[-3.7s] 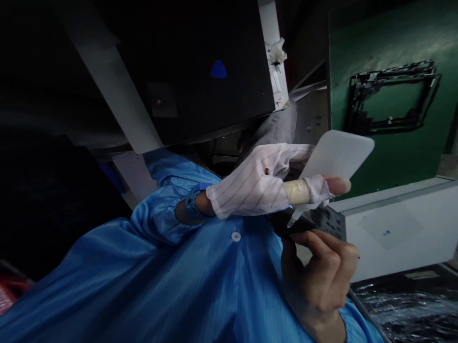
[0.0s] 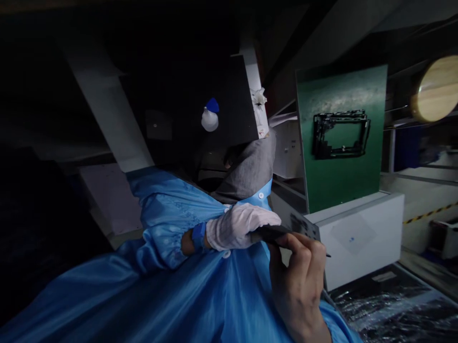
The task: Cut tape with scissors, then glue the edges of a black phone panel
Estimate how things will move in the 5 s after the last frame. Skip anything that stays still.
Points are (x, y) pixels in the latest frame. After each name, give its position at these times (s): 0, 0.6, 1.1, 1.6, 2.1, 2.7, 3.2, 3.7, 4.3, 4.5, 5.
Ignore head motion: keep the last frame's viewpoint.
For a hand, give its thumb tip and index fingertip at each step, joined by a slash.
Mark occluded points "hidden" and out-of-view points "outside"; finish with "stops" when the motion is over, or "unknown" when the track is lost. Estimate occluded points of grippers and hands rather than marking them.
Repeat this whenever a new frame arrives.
white glue bottle with nozzle: (210, 119) (210, 119) (210, 119) (210, 119) (210, 121) (240, 196) (249, 200) stops
black phone panel: (281, 235) (283, 236) (283, 237) (283, 232) (288, 229) (285, 232) stops
left hand: (266, 233)/(280, 225) (269, 232)/(283, 229) (266, 233)/(280, 230) (274, 231)/(276, 222) (216, 122)/(211, 109) (237, 190)/(252, 184) (251, 192)/(262, 192) (247, 190)/(261, 185) (246, 190)/(261, 185) (242, 188)/(260, 185) (242, 188)/(259, 186)
right hand: (279, 235)/(273, 234) (282, 232)/(277, 237) (282, 233)/(277, 237) (285, 230)/(277, 233) (286, 226)/(279, 224) (281, 237)/(275, 236) (283, 238)/(274, 240) stops

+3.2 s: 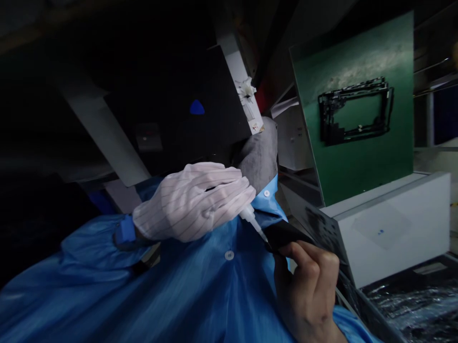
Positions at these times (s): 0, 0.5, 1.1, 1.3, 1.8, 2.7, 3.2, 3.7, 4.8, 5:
white glue bottle with nozzle: (242, 205) (245, 204) (245, 205) (244, 204) (243, 205) (251, 201) hidden hidden (251, 208) (251, 208)
left hand: (240, 198)/(255, 195) (238, 194)/(252, 188) (237, 194)/(252, 188) (234, 192)/(252, 187) (233, 192)/(251, 188) (258, 215)/(268, 181) unknown

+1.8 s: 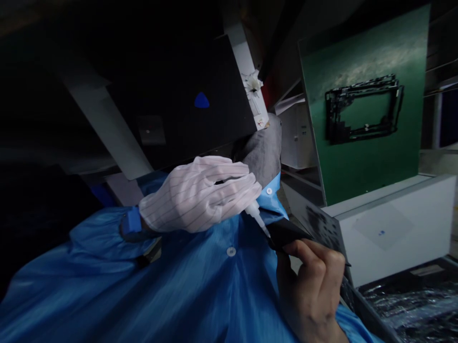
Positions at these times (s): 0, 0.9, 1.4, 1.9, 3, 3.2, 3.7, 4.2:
white glue bottle with nozzle: (248, 201) (255, 198) hidden hidden (257, 205) (257, 205) (195, 107) (190, 113)
left hand: (238, 188)/(256, 185) (262, 212)/(273, 178) unknown

